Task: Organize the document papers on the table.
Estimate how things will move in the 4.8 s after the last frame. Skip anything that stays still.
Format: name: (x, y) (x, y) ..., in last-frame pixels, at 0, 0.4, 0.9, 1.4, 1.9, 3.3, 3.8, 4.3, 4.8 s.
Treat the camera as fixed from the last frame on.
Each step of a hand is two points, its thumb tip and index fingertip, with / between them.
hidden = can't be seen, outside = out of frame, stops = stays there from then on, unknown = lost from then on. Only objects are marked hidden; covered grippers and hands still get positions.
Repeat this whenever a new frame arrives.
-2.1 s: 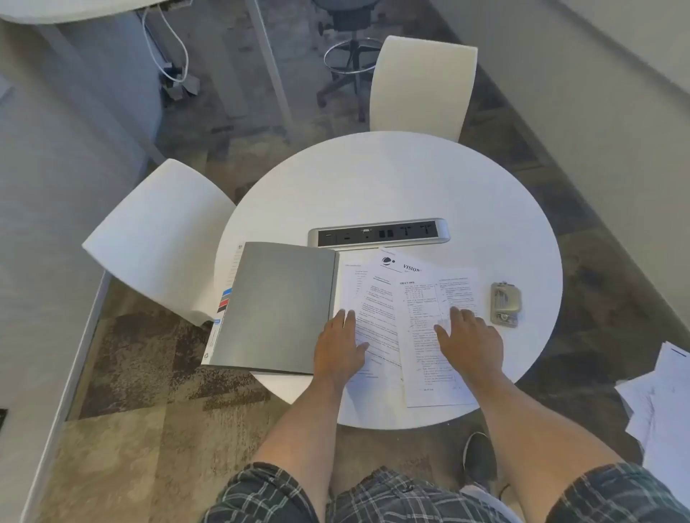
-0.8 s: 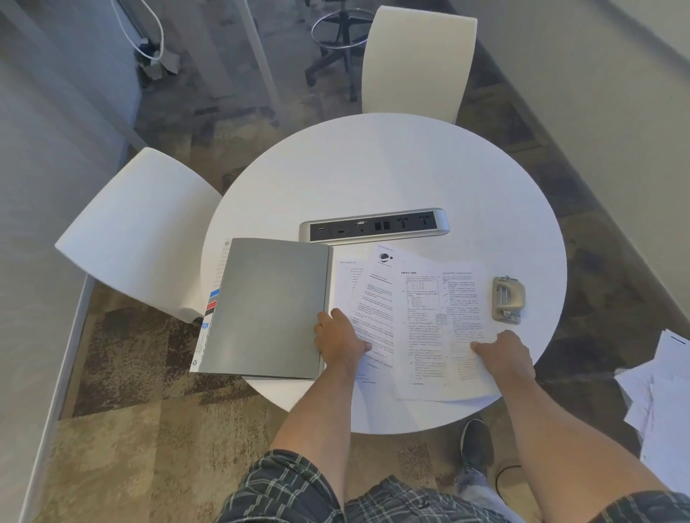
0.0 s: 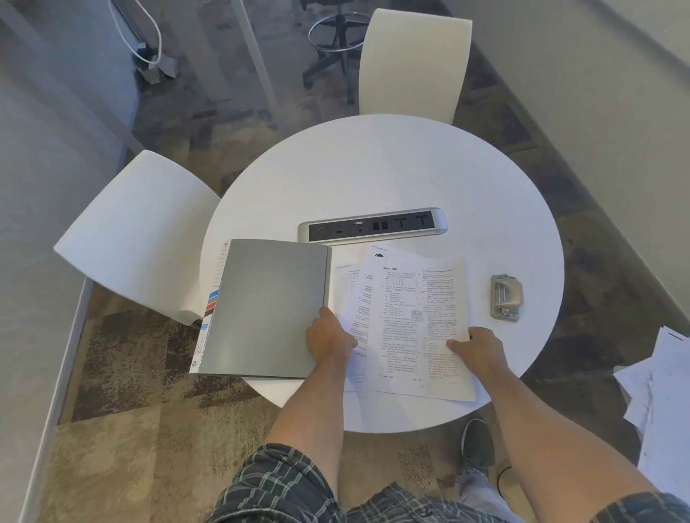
stack of printed papers: (406, 322) (407, 325) (408, 323) (410, 325) (405, 324) (401, 330) (403, 333) (404, 334) (406, 339)
left hand: (356, 343)/(330, 323) (352, 341)/(343, 331) (358, 337)/(345, 334) (348, 334)/(343, 343) (340, 356)/(346, 344) (363, 341)/(350, 337) (365, 341)/(351, 343) (386, 338)/(374, 344) (381, 335)/(366, 334)
right hand: (451, 341)/(456, 343) (451, 341)/(456, 343) (453, 339)/(463, 341) (459, 338)/(464, 342) (461, 332)/(459, 333) (434, 337)/(451, 329) (428, 340)/(453, 341) (424, 344)/(443, 342) (437, 356)/(451, 348)

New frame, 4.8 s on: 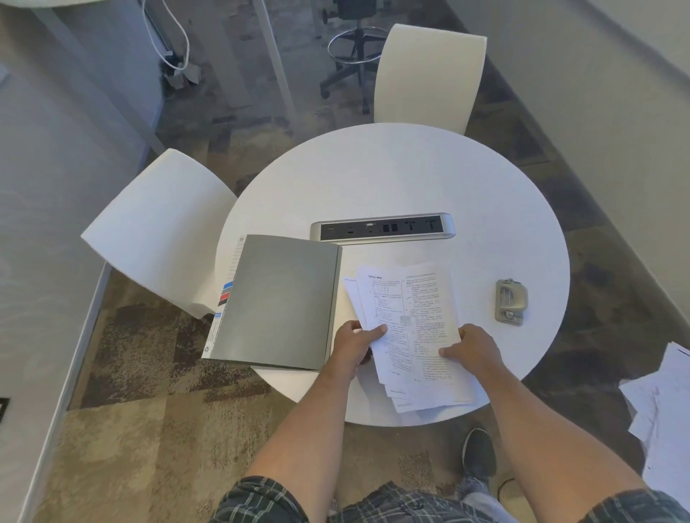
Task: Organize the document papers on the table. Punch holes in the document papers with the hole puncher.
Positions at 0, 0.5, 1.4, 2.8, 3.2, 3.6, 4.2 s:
stack of printed papers: (411, 336) (404, 317) (402, 274) (408, 306) (402, 322) (402, 332) (410, 332)
left hand: (387, 330)/(372, 329) (377, 324)/(378, 309) (378, 300)/(368, 277) (378, 310)/(373, 303) (370, 325)/(366, 316) (359, 327)/(362, 329) (359, 341)/(358, 341)
right hand: (441, 354)/(455, 347) (439, 300)/(438, 306) (420, 291)/(428, 271) (432, 311)/(432, 301) (440, 316)/(441, 318) (446, 325)/(442, 319) (507, 298)/(521, 291)

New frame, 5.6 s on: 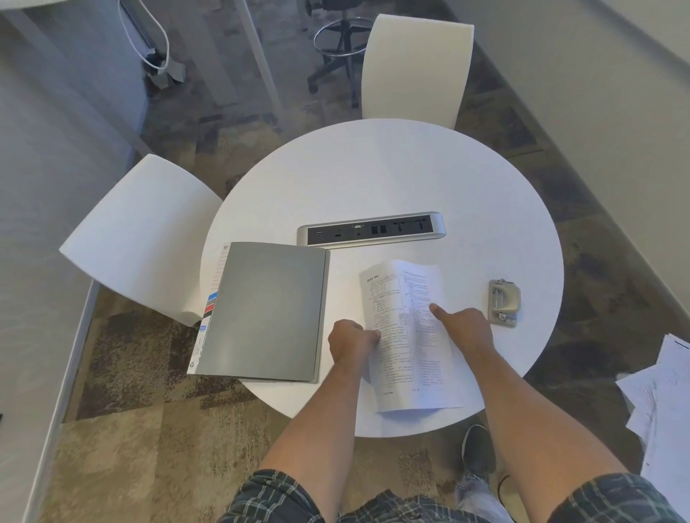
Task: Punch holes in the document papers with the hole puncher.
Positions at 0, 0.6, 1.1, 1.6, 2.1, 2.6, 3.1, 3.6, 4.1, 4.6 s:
stack of printed papers: (411, 335) (415, 338) (415, 338) (411, 340) (400, 345) (398, 344) (395, 342) (395, 342) (395, 340) (396, 335)
metal hole puncher: (503, 303) (503, 303) (503, 303) (503, 303) (503, 303) (503, 303) (503, 301) (475, 309) (453, 319) (454, 319)
left hand: (381, 332)/(368, 335) (399, 308)/(385, 333) (410, 311)/(397, 332) (408, 314)/(400, 325) (366, 338)/(364, 339) (370, 343)/(362, 337) (355, 338)/(350, 344) (349, 343)/(350, 343) (348, 342)/(350, 345) (350, 337)/(352, 340)
right hand: (433, 306)/(456, 330) (425, 312)/(444, 324) (423, 316)/(445, 320) (423, 317)/(446, 320) (448, 327)/(451, 321) (448, 331)/(443, 323) (517, 298)/(534, 294) (487, 310)/(486, 303) (466, 313)/(464, 311) (466, 314)/(464, 311)

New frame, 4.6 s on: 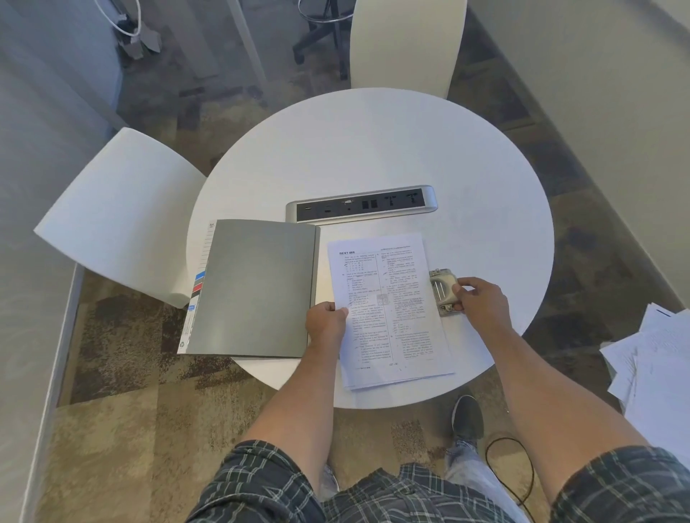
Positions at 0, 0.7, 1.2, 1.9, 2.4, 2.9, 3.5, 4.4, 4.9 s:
stack of printed papers: (388, 310) (395, 309) (395, 307) (395, 306) (395, 303) (392, 303) (390, 306) (408, 300) (414, 301)
metal hole puncher: (445, 292) (441, 296) (440, 297) (441, 296) (441, 297) (440, 296) (467, 289) (496, 277) (496, 277)
left hand: (342, 313)/(344, 315) (349, 310)/(351, 314) (347, 314)/(349, 314) (349, 310)/(344, 306) (347, 312)/(344, 307) (345, 312)/(344, 307) (345, 311)/(343, 308) (362, 306)/(359, 299) (375, 296)/(364, 296)
right hand: (457, 287)/(455, 284) (448, 290)/(449, 292) (446, 287)/(457, 307) (442, 289)/(463, 305) (446, 290)/(467, 301) (442, 291)/(462, 294) (471, 277)/(482, 283) (477, 299)/(465, 280) (434, 318)/(433, 304)

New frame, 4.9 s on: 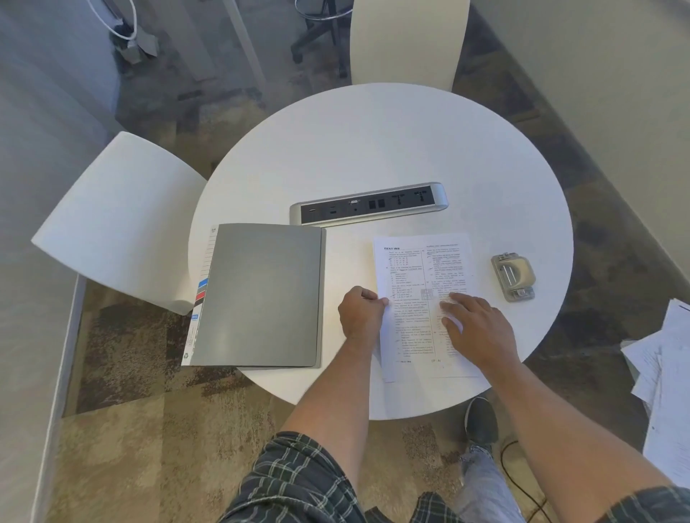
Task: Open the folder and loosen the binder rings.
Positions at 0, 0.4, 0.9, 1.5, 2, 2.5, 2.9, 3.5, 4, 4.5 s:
gray ring binder folder: (259, 294) (259, 294) (258, 298) (288, 291) (319, 291) (308, 307) (287, 307) stops
left hand: (386, 301)/(375, 301) (344, 318)/(345, 323) (279, 343)/(260, 367) (311, 345)/(310, 347) (333, 373)/(330, 351) (235, 347)/(282, 331) (263, 336)/(265, 342) (279, 347)/(256, 342) (305, 346)/(286, 324) (303, 348)/(291, 315)
right hand: (449, 322)/(447, 307) (434, 316)/(436, 300) (357, 365)/(334, 329) (355, 321)/(362, 313) (392, 322)/(391, 318) (422, 336)/(422, 331) (422, 338)/(423, 334) (427, 340)/(427, 335) (392, 317)/(383, 292) (319, 336)/(306, 315)

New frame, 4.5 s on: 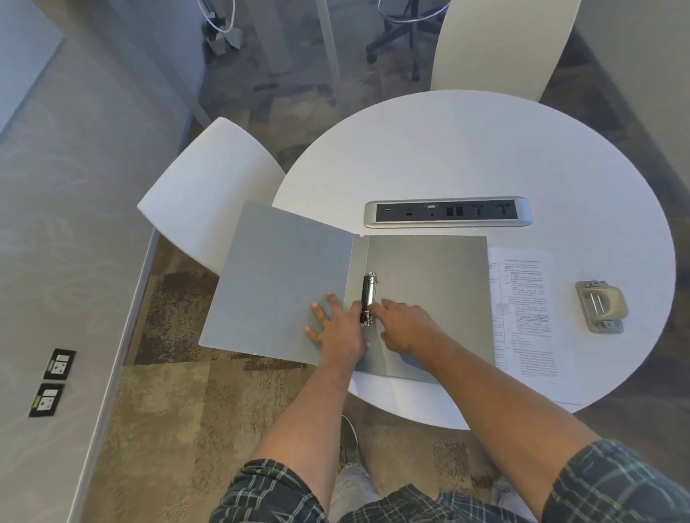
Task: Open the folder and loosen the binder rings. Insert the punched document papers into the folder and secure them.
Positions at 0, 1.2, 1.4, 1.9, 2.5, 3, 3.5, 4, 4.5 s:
left hand: (367, 342)/(359, 308) (365, 337)/(366, 316) (365, 337)/(369, 316) (369, 333)/(368, 317) (376, 337)/(366, 318) (425, 344)/(392, 296) (439, 370)/(437, 324) stops
right hand: (387, 332)/(375, 310) (384, 319)/(376, 308) (386, 320)/(377, 307) (385, 320)/(378, 307) (388, 324)/(380, 310) (461, 314)/(453, 296) (524, 342)/(581, 353) (520, 341)/(569, 347) (533, 341)/(549, 341)

